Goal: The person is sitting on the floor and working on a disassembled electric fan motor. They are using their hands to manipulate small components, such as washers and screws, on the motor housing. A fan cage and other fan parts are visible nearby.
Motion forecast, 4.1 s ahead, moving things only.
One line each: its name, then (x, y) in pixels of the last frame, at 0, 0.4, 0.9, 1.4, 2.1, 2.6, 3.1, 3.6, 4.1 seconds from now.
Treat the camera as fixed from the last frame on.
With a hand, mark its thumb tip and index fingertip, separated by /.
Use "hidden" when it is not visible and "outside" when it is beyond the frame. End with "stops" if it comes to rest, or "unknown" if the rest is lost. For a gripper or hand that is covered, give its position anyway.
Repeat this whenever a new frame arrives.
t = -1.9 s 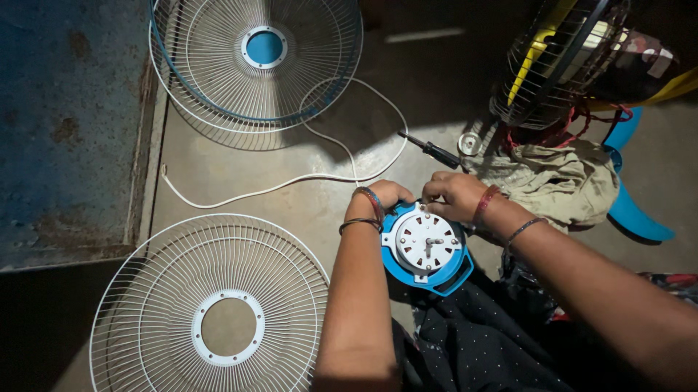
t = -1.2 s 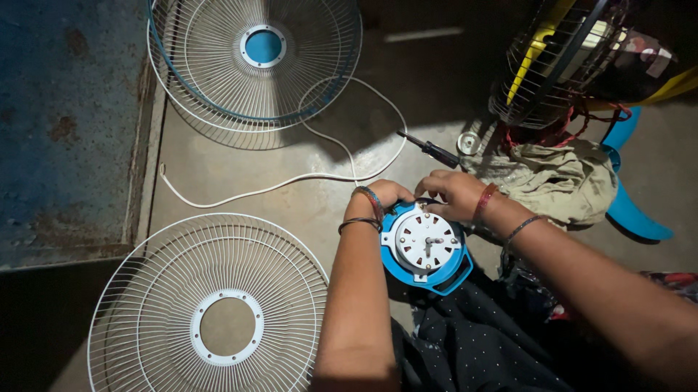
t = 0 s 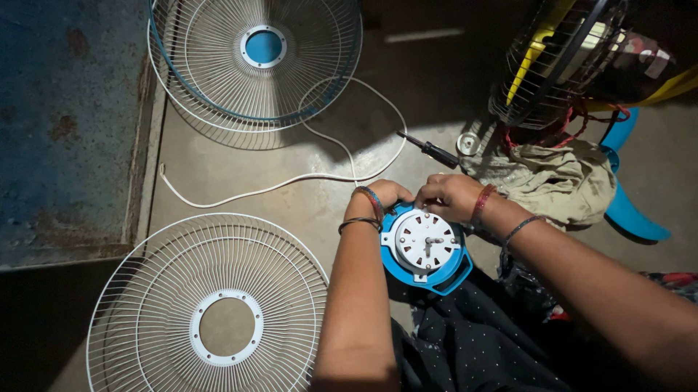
fan motor in blue housing: (424, 243) (425, 243) (425, 244) (425, 243) (423, 243) (424, 244) (422, 243) (415, 250) (402, 231)
small metal nut: hidden hidden hidden hidden hidden (421, 206) (421, 207) (414, 212) (371, 218)
left hand: (412, 197)/(410, 203) (412, 198)/(410, 204) (412, 198)/(410, 205) (411, 198)/(410, 203) (411, 198)/(409, 205) (412, 198)/(410, 203) (411, 197)/(411, 202) (400, 211)/(406, 212) (355, 227)/(362, 220)
right hand: (427, 212)/(419, 206) (429, 214)/(419, 206) (429, 213)/(419, 205) (428, 213)/(420, 205) (427, 213)/(419, 206) (427, 212)/(423, 202) (455, 186)/(455, 185) (470, 209)/(435, 233) (457, 168)/(425, 190)

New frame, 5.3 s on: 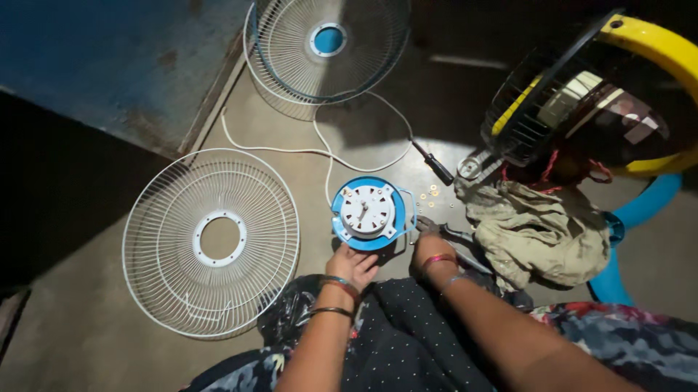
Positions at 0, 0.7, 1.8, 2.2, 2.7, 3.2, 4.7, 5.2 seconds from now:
left hand: (346, 240)/(359, 241) (409, 254)/(414, 247) (387, 239)/(388, 242) (386, 241)/(386, 244) stops
right hand: (422, 257)/(426, 248) (411, 256)/(413, 257) (398, 242)/(394, 237) (398, 241)/(396, 237) (397, 244)/(397, 241) (397, 243)/(392, 243) (390, 242)/(386, 240) (392, 242)/(387, 239)

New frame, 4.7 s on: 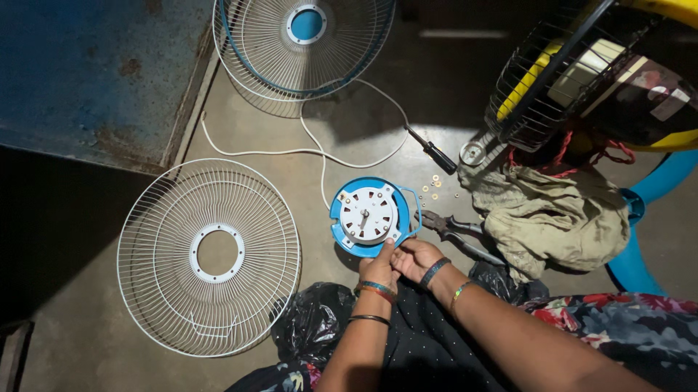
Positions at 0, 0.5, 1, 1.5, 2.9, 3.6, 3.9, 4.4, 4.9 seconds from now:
right hand: (401, 238)/(396, 237) (403, 239)/(397, 236) (422, 232)/(406, 233) (414, 226)/(403, 229) (409, 229)/(405, 232) (402, 229)/(400, 234) (401, 228)/(400, 235) (435, 215)/(439, 223) (434, 203)/(436, 193)

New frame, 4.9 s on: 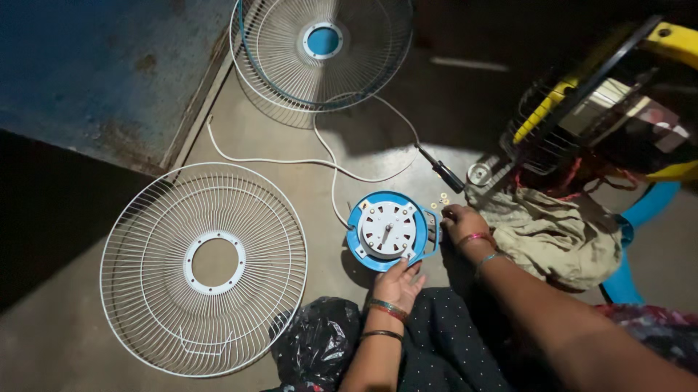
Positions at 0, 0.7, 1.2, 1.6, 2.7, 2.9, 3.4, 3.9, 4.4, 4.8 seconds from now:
small metal nut: hidden hidden hidden (429, 266) (416, 246) (416, 248) stops
right hand: (444, 221)/(446, 211) (457, 214)/(462, 214) (455, 246)/(455, 245) (434, 278)/(433, 273) (421, 253)/(419, 245) (421, 253)/(419, 246) (417, 251)/(415, 244) (419, 255)/(416, 246) stops

